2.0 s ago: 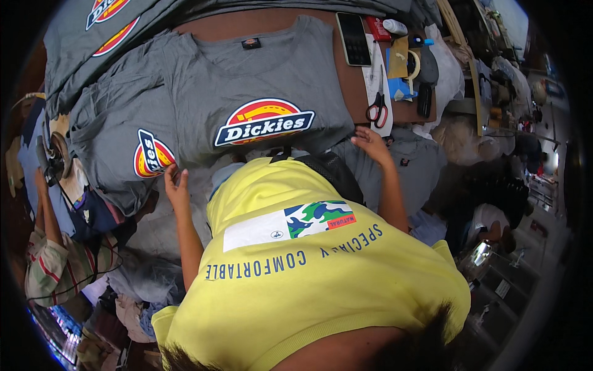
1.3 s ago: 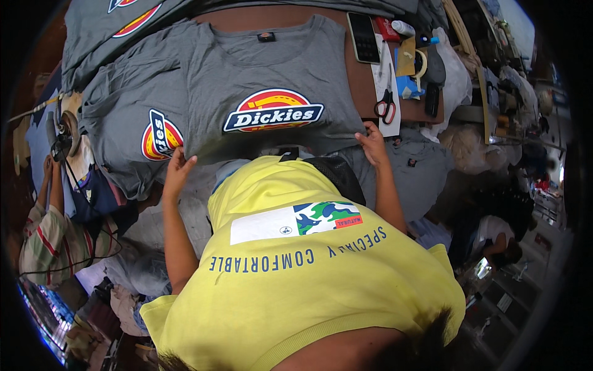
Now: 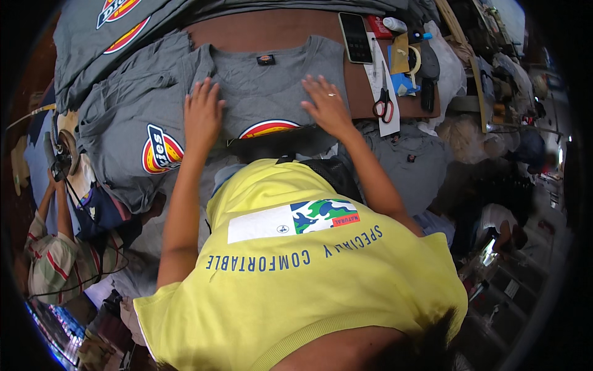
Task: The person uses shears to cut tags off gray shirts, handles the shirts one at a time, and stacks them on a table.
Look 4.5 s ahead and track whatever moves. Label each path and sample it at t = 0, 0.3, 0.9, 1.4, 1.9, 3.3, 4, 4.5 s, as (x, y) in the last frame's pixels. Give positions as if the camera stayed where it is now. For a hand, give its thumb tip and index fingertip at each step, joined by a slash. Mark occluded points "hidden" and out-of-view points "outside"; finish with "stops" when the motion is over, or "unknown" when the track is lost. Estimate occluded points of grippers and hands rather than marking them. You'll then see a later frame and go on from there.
gray sleeveless Dickies shirt: (270, 111) (271, 106) (273, 100) (273, 99) (274, 96) stops
left hand: (215, 102)/(210, 86) (213, 61)/(203, 41) (211, 36)/(200, 31) (325, 118)/(330, 90) (324, 115)/(329, 85) (246, 99)/(238, 77) (198, 44)/(194, 39) (185, 61)/(172, 52)
right hand: (308, 103)/(311, 84) (305, 76)/(312, 52) (310, 66)/(313, 47) (313, 23)/(318, 22) (308, 15)/(313, 14) (290, 96)/(287, 73) (318, 27)/(324, 13) (350, 32)/(350, 29)

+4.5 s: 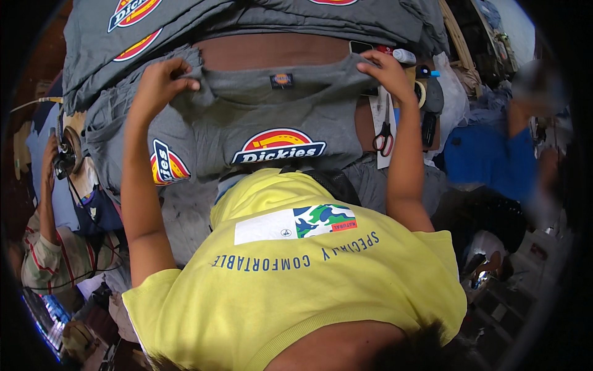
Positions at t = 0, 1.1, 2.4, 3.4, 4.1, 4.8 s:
gray sleeveless Dickies shirt: (276, 125) (285, 159) (280, 120) (280, 119) (281, 120) (277, 122)
left hand: (194, 84)/(182, 73) (159, 94)/(159, 92) (215, 50)/(209, 46) (230, 84)/(218, 66) (277, 83)/(281, 64) unknown
right hand: (359, 67)/(359, 62) (398, 98)/(399, 92) (329, 49)/(337, 49) (321, 83)/(327, 63) (324, 53)/(331, 47) (325, 36)/(330, 37)

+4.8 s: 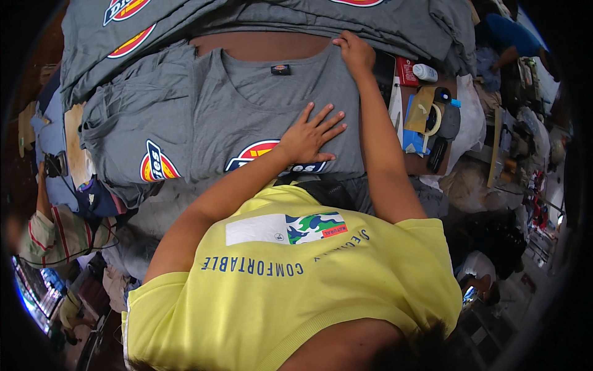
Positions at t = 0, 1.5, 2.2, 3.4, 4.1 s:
right hand: (337, 38)/(343, 39) (322, 86)/(339, 66) (358, 56)/(363, 52) (346, 37)/(356, 34) (390, 36)/(396, 35)

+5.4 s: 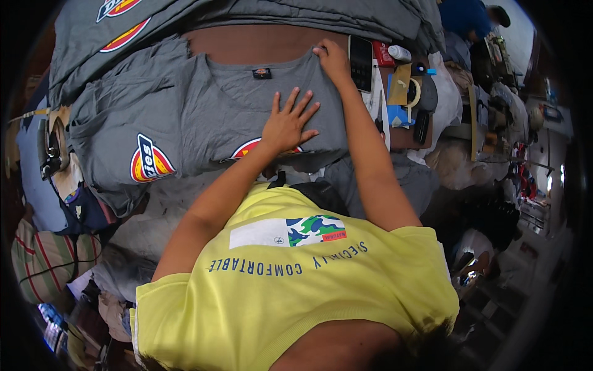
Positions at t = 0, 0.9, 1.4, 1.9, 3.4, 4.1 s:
left hand: (314, 126)/(317, 102) (305, 107)/(306, 85) (205, 51)/(194, 48) (201, 45)/(192, 44) (193, 169)/(180, 166) (169, 183)/(161, 185)
right hand: (316, 47)/(320, 46) (315, 39)/(320, 35) (241, 157)/(226, 129) (310, 59)/(318, 45) (326, 167)/(326, 160) (335, 174)/(341, 169)

